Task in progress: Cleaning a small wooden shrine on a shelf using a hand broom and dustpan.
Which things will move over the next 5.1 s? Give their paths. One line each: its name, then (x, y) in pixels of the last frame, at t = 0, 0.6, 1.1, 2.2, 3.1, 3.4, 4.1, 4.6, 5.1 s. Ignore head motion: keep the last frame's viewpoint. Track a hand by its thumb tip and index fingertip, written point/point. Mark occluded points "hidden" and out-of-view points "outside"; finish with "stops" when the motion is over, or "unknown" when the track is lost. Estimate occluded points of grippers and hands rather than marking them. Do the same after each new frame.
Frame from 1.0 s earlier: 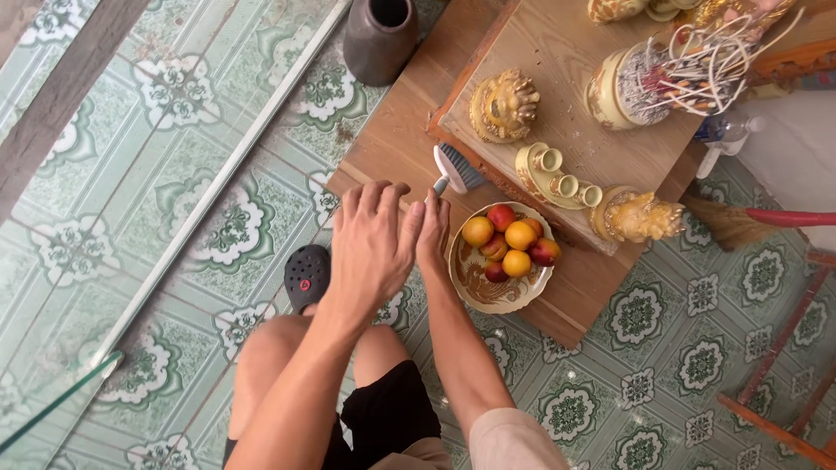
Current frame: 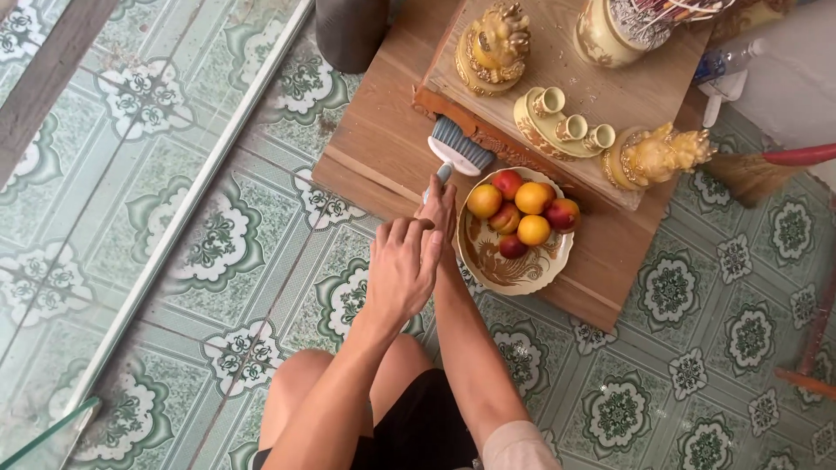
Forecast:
small white hand broom with blue-grey bristles: (456, 153) (448, 143) (385, 157) (316, 150) (342, 113) (308, 194) (336, 194) (351, 185) (460, 272)
left hand: (438, 235)/(430, 223) (431, 244)/(419, 229) (429, 243)/(418, 232) (422, 238)/(409, 229) (381, 235)/(372, 223) (392, 245)/(377, 229) (407, 280)/(389, 253) (397, 275)/(381, 246) (438, 305)/(428, 278)
right hand: (423, 198)/(434, 175) (424, 194)/(430, 166) (375, 226)/(381, 197) (334, 209)/(330, 182) (349, 200)/(348, 172) (320, 246)/(314, 216) (391, 193)/(395, 185) (360, 206)/(363, 199) (479, 307)/(481, 297)

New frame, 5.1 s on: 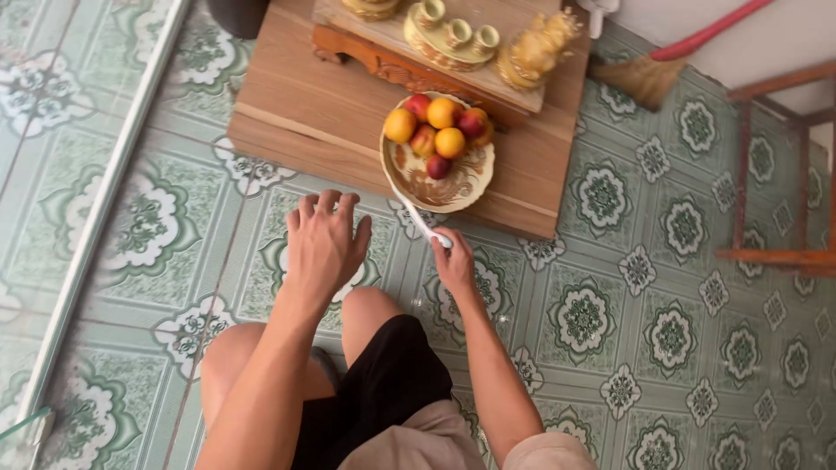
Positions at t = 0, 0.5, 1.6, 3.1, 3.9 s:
small white hand broom with blue-grey bristles: (410, 209) (519, 224) (830, 133) outside outside
left hand: (370, 220)/(355, 197) (522, 300)/(516, 276) (742, 205)/(731, 200) outside outside
right hand: (434, 236)/(436, 228) (541, 249)/(540, 243) (811, 189)/(819, 181) outside outside

